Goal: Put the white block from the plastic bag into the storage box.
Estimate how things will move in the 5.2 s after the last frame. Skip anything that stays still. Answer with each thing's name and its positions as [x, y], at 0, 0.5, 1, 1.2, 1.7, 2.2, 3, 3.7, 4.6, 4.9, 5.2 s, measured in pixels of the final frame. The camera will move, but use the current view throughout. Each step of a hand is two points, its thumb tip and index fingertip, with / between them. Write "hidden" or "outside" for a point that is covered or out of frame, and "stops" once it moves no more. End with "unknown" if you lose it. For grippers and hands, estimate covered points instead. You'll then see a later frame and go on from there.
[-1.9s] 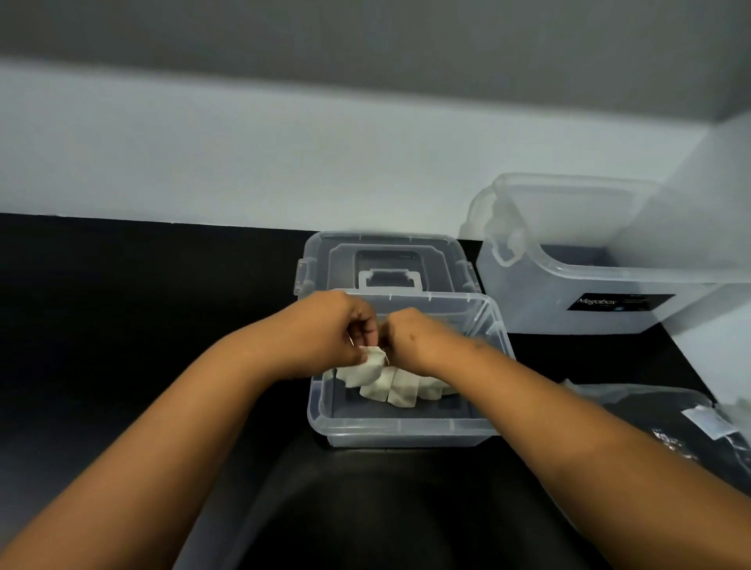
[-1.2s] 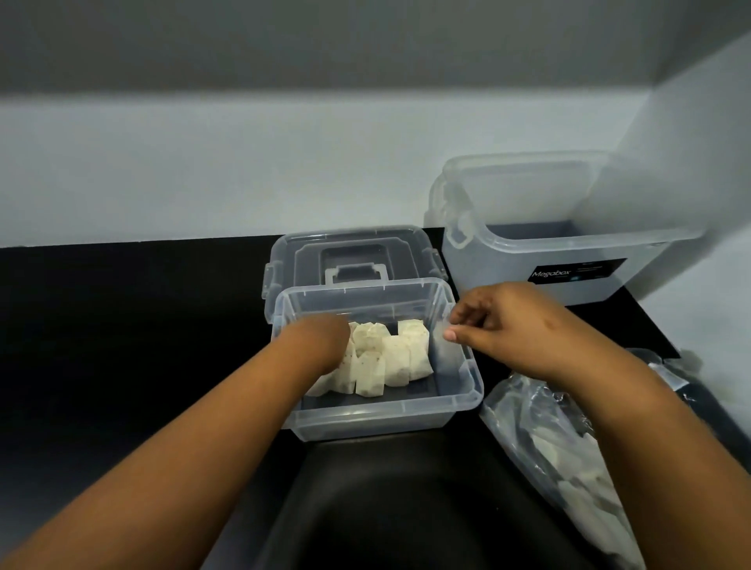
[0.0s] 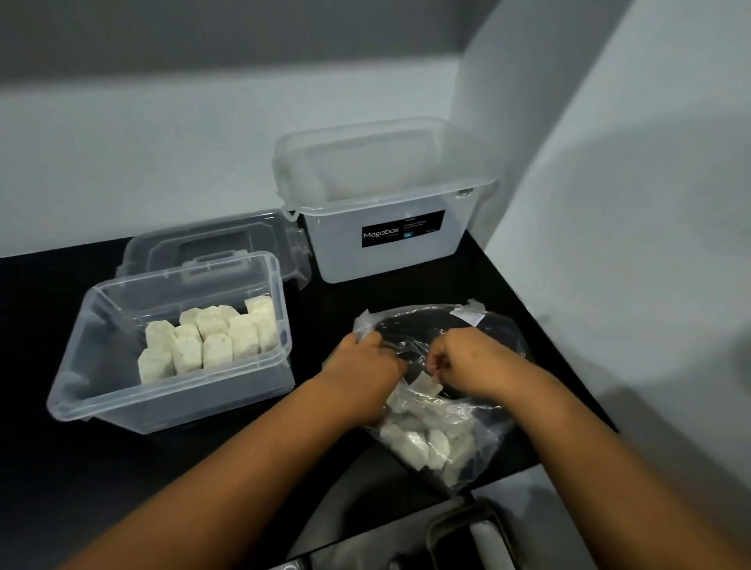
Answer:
clear plastic bag: [437, 397] [435, 404] [429, 400] [429, 402] [422, 390] stops
white tea bag: hidden [395, 374] [399, 379] [400, 381] [398, 385] [403, 367] [252, 286] [92, 316] [187, 362] [206, 369] [203, 367]
white tea bag: [426, 385] [425, 385] [418, 383] [419, 385] [426, 370] [434, 364] [305, 290] [165, 373] [171, 378] stops
left hand: [392, 410]/[408, 365] [382, 415]/[390, 386] [377, 365]/[385, 357] [372, 373]/[380, 354] [385, 361]/[391, 358] [402, 352]/[401, 351] [257, 268]/[249, 260] [102, 303]/[99, 273] [191, 355]/[203, 335] [216, 359]/[226, 342] [213, 352]/[218, 337]
right hand: [441, 373]/[429, 375] [435, 374]/[428, 376] [424, 373]/[404, 365] [427, 376]/[416, 374] [425, 354]/[427, 358] [432, 347]/[435, 350] [308, 272]/[309, 271] [171, 359]/[165, 359] [197, 301]/[211, 300] [212, 284]/[229, 285] [253, 281]/[269, 284]

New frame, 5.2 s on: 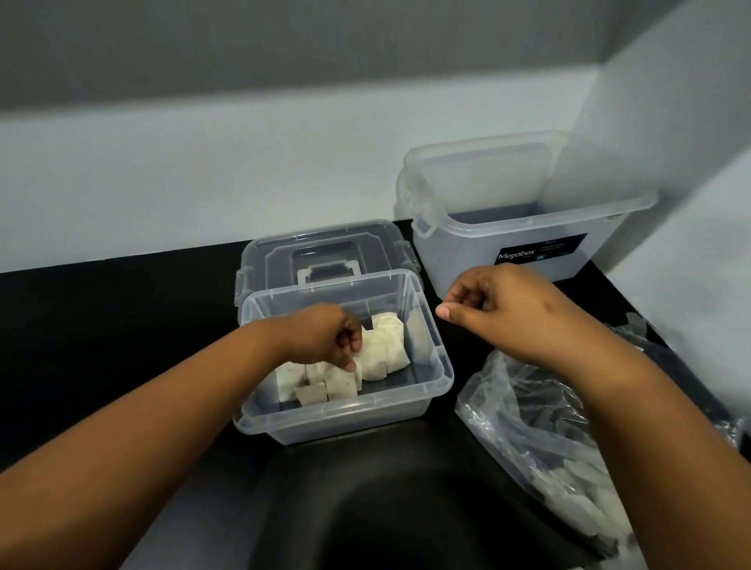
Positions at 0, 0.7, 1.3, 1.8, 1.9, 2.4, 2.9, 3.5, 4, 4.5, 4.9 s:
clear plastic bag: [563, 435] [607, 449] [590, 431] [593, 431] [596, 431] [592, 435] [573, 428] [602, 428] stops
white tea bag: hidden hidden hidden [600, 429] [600, 429] [600, 429] [583, 431] [600, 406] [524, 315] [332, 327] [312, 367]
white tea bag: hidden hidden [599, 460] [578, 399] [572, 405] [603, 405] [639, 408] [647, 407] [575, 321] [378, 321] [375, 380]
left hand: [353, 369]/[357, 353] [602, 470]/[596, 407] [619, 528]/[589, 473] [625, 520]/[589, 465] [645, 524]/[595, 445] [577, 429]/[570, 434] [572, 425]/[567, 399] [597, 406]/[584, 387] [514, 290]/[507, 299] [331, 303]/[330, 300] [319, 346]/[322, 344]
right hand: [435, 308]/[445, 312] [606, 418]/[612, 420] [615, 468]/[600, 451] [589, 410]/[581, 390] [593, 402]/[585, 389] [611, 398]/[595, 382] [651, 396]/[616, 376] [634, 377]/[617, 372] [555, 307]/[543, 293] [370, 313]/[363, 300] [369, 371]/[363, 372]

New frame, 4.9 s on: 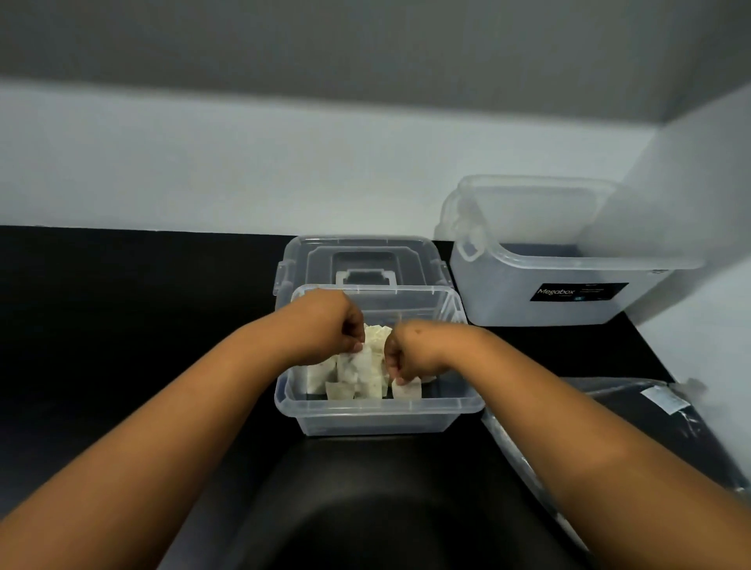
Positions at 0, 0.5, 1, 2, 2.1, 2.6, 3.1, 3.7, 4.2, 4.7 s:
clear plastic bag: [640, 441] [640, 441] [640, 441] [626, 477] [617, 475] [610, 476] [626, 486] [611, 480] stops
white tea bag: [354, 364] [380, 373] [389, 388] [381, 383] [381, 383] [381, 383] hidden hidden hidden hidden
white tea bag: [406, 388] [410, 379] [406, 389] [399, 409] stops
white tea bag with yellow tag: [620, 511] [620, 511] [620, 511] [620, 511] [620, 511] [609, 505] [642, 464] [630, 449] [582, 442] [571, 453]
left hand: [361, 345]/[362, 344] [383, 358]/[384, 356] [390, 371]/[390, 369] [632, 556]/[627, 442] [625, 565]/[616, 454] [618, 560]/[606, 525] [684, 528]/[639, 466] [617, 450]/[621, 443] [586, 441]/[586, 443] [574, 448]/[572, 449]
right hand: [401, 379]/[395, 378] [414, 351]/[409, 356] [462, 337]/[460, 329] [655, 466]/[649, 478] [660, 475]/[652, 488] [625, 512]/[619, 504] [650, 476]/[650, 468] [654, 450]/[642, 427] [631, 478]/[616, 480] [581, 490]/[561, 482]

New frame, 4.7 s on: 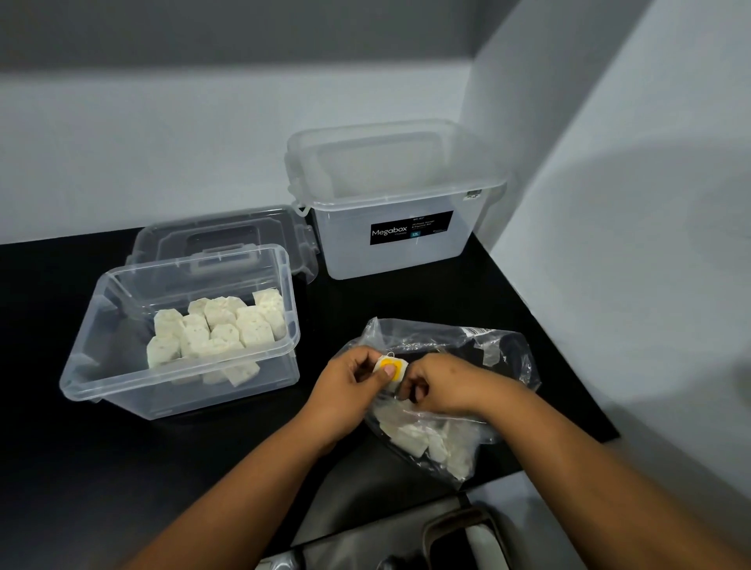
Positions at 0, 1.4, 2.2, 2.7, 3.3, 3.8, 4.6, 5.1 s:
clear plastic bag: [440, 394] [440, 394] [440, 394] [440, 394] [440, 394] [440, 394] [443, 381] [461, 377]
white tea bag with yellow tag: [390, 371] [369, 312] [132, 291] [186, 323] [250, 344] stops
white tea bag: hidden [408, 335] [237, 341] [268, 349] [274, 345] stops
left hand: [393, 366]/[393, 368] [372, 310]/[374, 313] [142, 290]/[133, 280] [187, 321]/[189, 309] [248, 343]/[245, 336] [260, 285]/[249, 284] [432, 444]/[430, 408] [409, 412]/[404, 410]
right hand: [415, 404]/[400, 401] [392, 324]/[396, 323] [220, 327]/[216, 326] [268, 311]/[262, 317] [271, 286]/[282, 290] [354, 313]/[364, 321] [483, 404]/[467, 408] [444, 417]/[443, 409]

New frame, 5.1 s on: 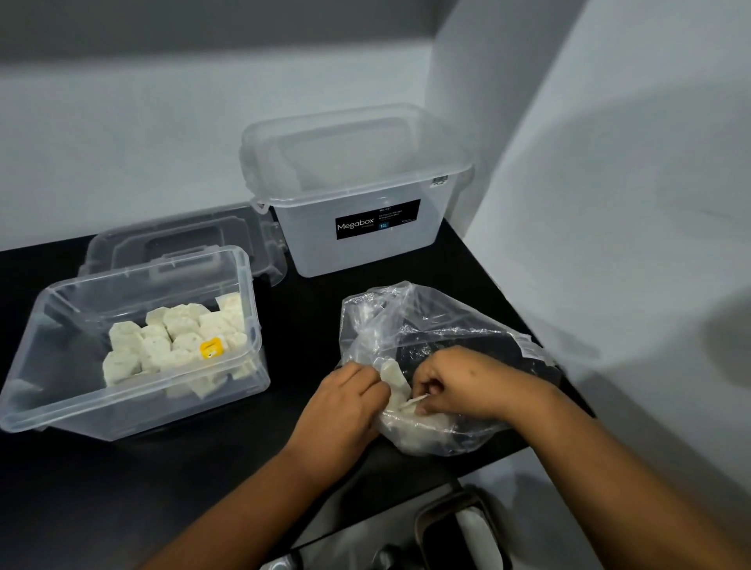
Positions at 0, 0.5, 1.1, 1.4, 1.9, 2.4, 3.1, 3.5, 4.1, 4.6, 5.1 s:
clear plastic bag: [434, 370] [426, 368] [415, 358] [415, 358] [415, 358] [415, 358] [415, 358] [415, 358] [415, 358] [415, 358] [433, 373]
white tea bag: hidden [418, 383] [409, 370] [397, 345] [218, 284] [65, 322] [69, 332] [174, 377] [160, 379] stops
white tea bag: [413, 402] [422, 364] [418, 346] [424, 329] [277, 272] [160, 348] [130, 384] [126, 381] [120, 376] stops
left hand: [382, 411]/[377, 410] [391, 391]/[401, 371] [399, 353]/[394, 358] [387, 330]/[384, 335] [196, 263]/[188, 270] [24, 303]/[20, 303] [7, 313]/[5, 313] [140, 363]/[142, 357] [152, 336]/[141, 331] [327, 305]/[313, 311] [398, 387]/[408, 373]
right hand: [419, 412]/[418, 405] [422, 364]/[426, 363] [418, 340]/[421, 357] [423, 319]/[422, 324] [261, 254]/[267, 258] [138, 334]/[133, 334] [107, 356]/[116, 344] [142, 298]/[153, 294] [273, 294]/[275, 290] [410, 340]/[410, 341] [425, 376]/[438, 371]

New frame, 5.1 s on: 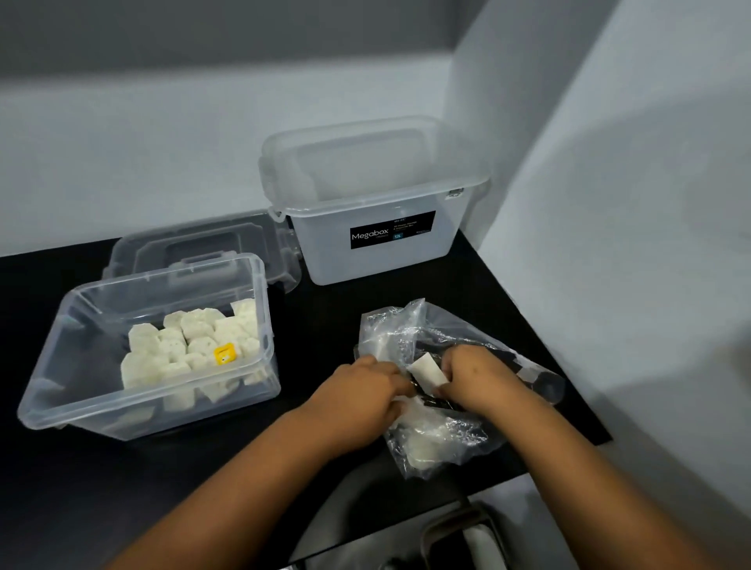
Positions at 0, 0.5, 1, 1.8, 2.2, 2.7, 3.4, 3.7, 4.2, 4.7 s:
clear plastic bag: [444, 388] [430, 395] [432, 395] [397, 382] [397, 382] [397, 382] [397, 382] [397, 382] [397, 382] [430, 402]
white tea bag: hidden [401, 404] [409, 424] [375, 337] [189, 271] [52, 312] [144, 363] [167, 379] [166, 387] [165, 396]
white tea bag: [428, 374] [428, 374] [425, 376] [407, 331] [269, 274] [194, 363] [206, 377] stops
left hand: [407, 401]/[418, 386] [402, 406]/[385, 407] [405, 420]/[427, 411] [369, 336]/[363, 333] [206, 264]/[195, 261] [78, 300]/[80, 296] [148, 349]/[166, 338] [166, 378]/[175, 371] [213, 304]/[203, 311] [375, 447]/[419, 366]
right hand: [436, 390]/[449, 385] [449, 370]/[443, 374] [446, 369]/[438, 372] [405, 313]/[394, 313] [261, 253]/[254, 251] [177, 345]/[174, 343] [211, 318]/[196, 326] [203, 310]/[206, 313] [308, 315]/[315, 320] [432, 382]/[428, 388]

